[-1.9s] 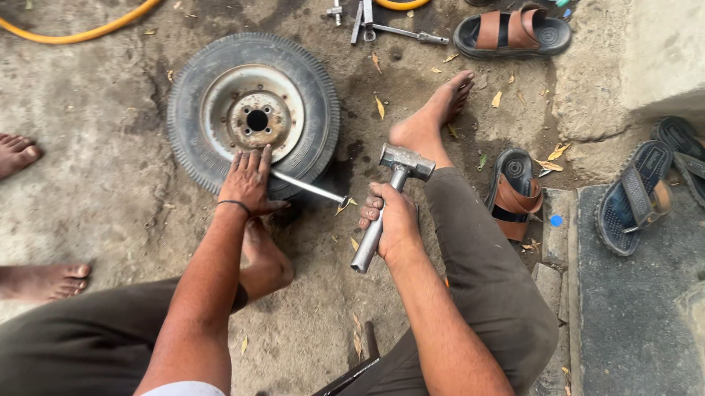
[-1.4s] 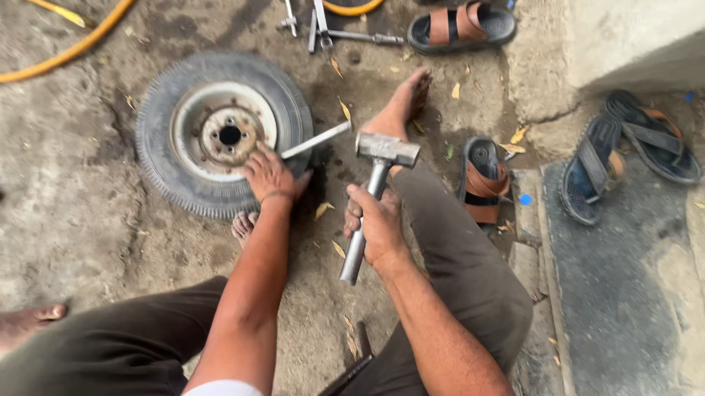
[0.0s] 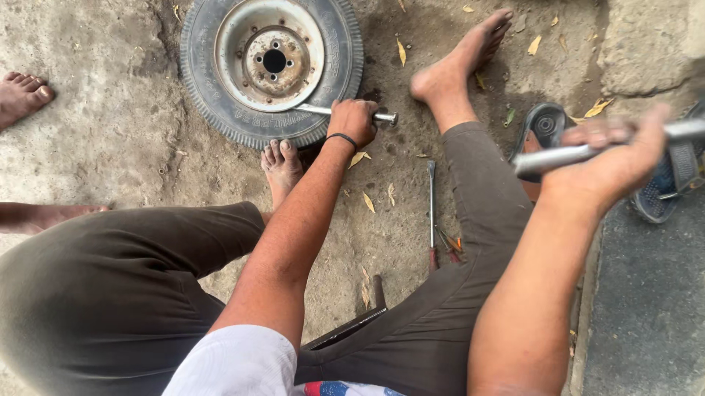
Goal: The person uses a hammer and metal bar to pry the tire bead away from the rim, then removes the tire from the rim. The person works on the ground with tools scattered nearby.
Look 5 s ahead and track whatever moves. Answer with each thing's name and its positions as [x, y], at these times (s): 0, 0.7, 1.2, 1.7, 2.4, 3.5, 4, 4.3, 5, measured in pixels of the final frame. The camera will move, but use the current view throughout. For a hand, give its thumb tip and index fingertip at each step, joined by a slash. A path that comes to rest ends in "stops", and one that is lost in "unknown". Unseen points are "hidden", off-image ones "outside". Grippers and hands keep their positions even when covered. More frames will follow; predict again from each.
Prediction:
small tire on white metal rim: [273, 59] [258, 73] [270, 58] [267, 64] [267, 64] [267, 64] [267, 64] [267, 64] [261, 71]
steel hammer: [650, 136] [410, 156] [434, 129] [429, 138] [401, 157] [521, 131] [411, 154] [638, 138] [415, 157]
metal pry bar: [345, 112] [322, 133] [368, 70] [361, 101] [338, 110] [362, 84] [349, 107] [346, 115] [327, 129]
left hand: [367, 119]/[374, 117] [302, 160]/[271, 105] [350, 112]/[313, 73] [386, 109]/[382, 110] [365, 118]/[371, 116] [365, 101]/[364, 47] [388, 103]/[388, 104] [379, 120]/[380, 121] [300, 163]/[276, 101]
right hand: [660, 95]/[619, 127] [398, 136]/[402, 146] [413, 128]/[419, 143] [445, 126]/[445, 145] [378, 148]/[384, 156] [477, 125]/[478, 146] [397, 137]/[405, 146] [617, 98]/[590, 135] [400, 140]/[407, 152]

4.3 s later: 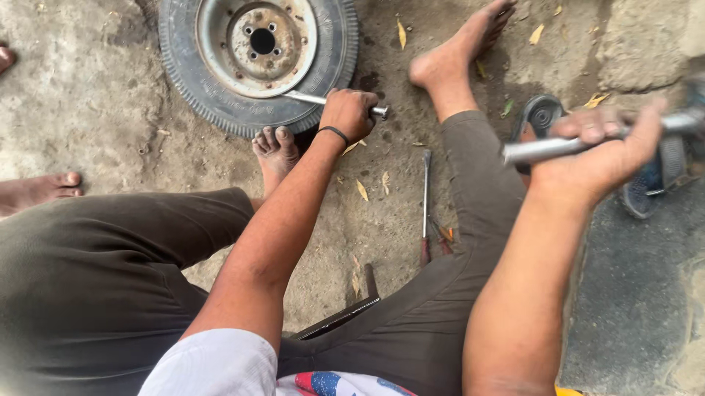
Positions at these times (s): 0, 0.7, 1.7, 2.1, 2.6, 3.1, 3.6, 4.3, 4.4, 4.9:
small tire on white metal rim: [260, 42] [249, 53] [263, 41] [263, 41] [263, 41] [260, 45] [239, 61] [216, 65] stops
steel hammer: [628, 132] [409, 148] [597, 153] [517, 121] [382, 155] [411, 157] [440, 151] [602, 153] [561, 140] [589, 115]
metal pry bar: [336, 102] [317, 117] [356, 96] [331, 95] [312, 110] [324, 123] [336, 92] [323, 98] [324, 96] [316, 108]
left hand: [370, 109]/[371, 109] [288, 152]/[263, 86] [383, 103]/[379, 104] [362, 106]/[364, 103] [343, 124]/[345, 113] [286, 85]/[274, 58] [279, 79]/[254, 64] [351, 95]/[341, 91] [353, 95]/[346, 95] [339, 113]/[340, 111]
right hand: [609, 92]/[581, 128] [395, 129]/[401, 142] [550, 105]/[534, 124] [518, 93]/[517, 120] [370, 139]/[377, 152] [401, 139]/[406, 152] [427, 129]/[433, 146] [655, 117]/[607, 144] [557, 108]/[531, 125] [581, 73]/[559, 107]

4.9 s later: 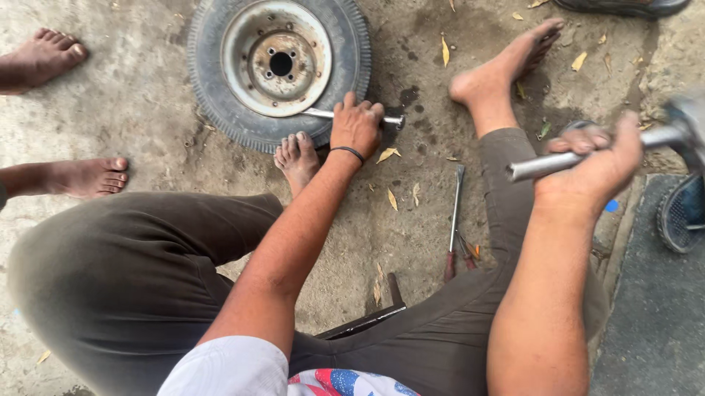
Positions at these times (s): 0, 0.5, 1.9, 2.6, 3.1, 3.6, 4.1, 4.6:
small tire on white metal rim: [280, 64] [280, 64] [280, 64] [280, 64] [280, 64] [280, 64] [309, 65] [308, 62]
steel hammer: [628, 144] [457, 143] [634, 144] [628, 148] [489, 146] [409, 173] [452, 173] [653, 178]
metal pry bar: [352, 116] [333, 121] [375, 87] [371, 124] [352, 118] [341, 128] [368, 135] [382, 100]
left hand: [374, 122]/[374, 121] [360, 131]/[362, 129] [398, 89]/[399, 56] [378, 127]/[380, 126] [373, 131]/[377, 128] [351, 139]/[365, 119] [352, 158]/[322, 100] [419, 106]/[414, 91]
right hand: [622, 104]/[597, 134] [454, 122]/[455, 139] [585, 124]/[585, 146] [598, 117]/[587, 147] [490, 124]/[491, 145] [394, 164]/[401, 175] [435, 165]/[443, 178] [686, 150]/[636, 176]

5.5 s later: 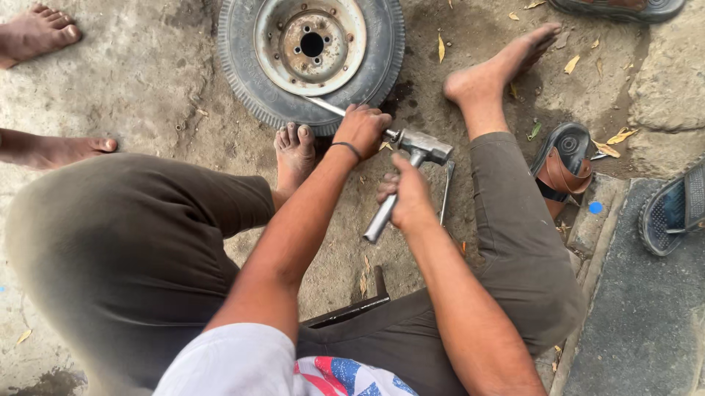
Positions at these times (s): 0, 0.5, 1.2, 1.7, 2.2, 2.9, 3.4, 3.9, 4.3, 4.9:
small tire on white metal rim: [311, 45] [311, 45] [302, 59] [315, 41] stops
steel hammer: [404, 174] [395, 176] [429, 163] [645, 178] [569, 153] [463, 175] [463, 148] [489, 147] [411, 155] [422, 162]
metal pry bar: [351, 116] [343, 121] [356, 132] [387, 89] [364, 111] [354, 117] [314, 131] [364, 109] [367, 100] [367, 101]
left hand: [375, 131]/[380, 132] [375, 139]/[377, 139] [336, 159]/[309, 90] [421, 95]/[415, 81] [393, 123]/[395, 123] [373, 131]/[380, 132] [327, 165]/[329, 167] [403, 116]/[382, 122] [404, 94]/[383, 108] [401, 93]/[383, 105]
right hand: [395, 148]/[398, 164] [392, 162]/[394, 167] [427, 134]/[428, 155] [659, 145]/[618, 161] [562, 119]/[552, 141] [440, 143]/[438, 160] [453, 125]/[458, 144] [480, 130]/[482, 136] [387, 158]/[398, 163] [393, 156]/[417, 149]

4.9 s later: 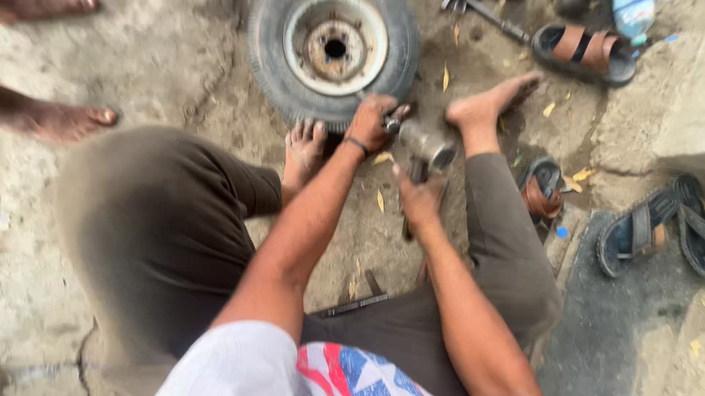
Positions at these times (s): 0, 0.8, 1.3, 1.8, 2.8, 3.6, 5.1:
small tire on white metal rim: [333, 48] [333, 48] [333, 48] [333, 48] [344, 44] [340, 65] [341, 59]
steel hammer: [420, 168] [548, 191] [501, 149] [493, 163] [427, 129] [452, 199] [443, 127]
metal pry bar: [376, 109] [396, 78] [390, 102] [373, 101] [392, 110] [379, 128] [403, 114]
left hand: [408, 106]/[389, 114] [432, 76]/[416, 88] [420, 96]/[403, 108] [409, 92]/[392, 104] [361, 135]/[340, 79] [406, 125]/[391, 135] [385, 138]/[346, 101]
right hand: [395, 160]/[416, 157] [509, 158]/[505, 165] [467, 150]/[471, 164] [452, 151]/[456, 161] [399, 127]/[400, 128] [417, 176]/[418, 175] [418, 130]/[421, 135]

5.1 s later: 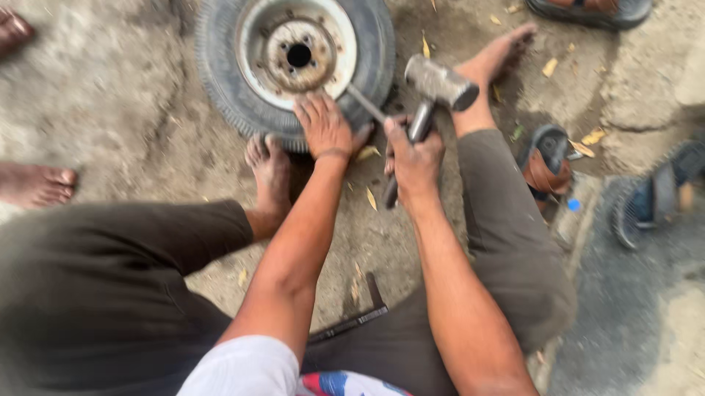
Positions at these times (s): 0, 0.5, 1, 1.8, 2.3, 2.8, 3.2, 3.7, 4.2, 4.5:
small tire on white metal rim: [296, 55] [270, 89] [270, 89] [270, 89] [270, 89] [270, 89] [270, 89] [282, 62] [295, 57] [295, 57]
steel hammer: [421, 119] [510, 191] [537, 228] [411, 179] [463, 199] [439, 174] [404, 187] [396, 167] [409, 158] [420, 167]
metal pry bar: [373, 110] [362, 130] [361, 135] [368, 137] [338, 140] [336, 124] [337, 135] [339, 153] [367, 122] [357, 138]
left hand: [369, 129]/[320, 94] [398, 118]/[383, 133] [394, 121]/[379, 132] [385, 141]/[384, 134] [374, 130]/[359, 146] [369, 127]/[356, 137] [361, 127]/[351, 131] [305, 159]/[281, 97] [396, 132]/[380, 126] [385, 131]/[368, 146]
right hand: [392, 127]/[398, 130] [462, 190]/[466, 186] [457, 199]/[466, 208] [385, 189]/[402, 185] [426, 192]/[438, 214] [408, 191]/[419, 197] [372, 173]/[386, 179] [371, 169]/[375, 170] [380, 158]/[390, 157] [389, 177]/[399, 172]

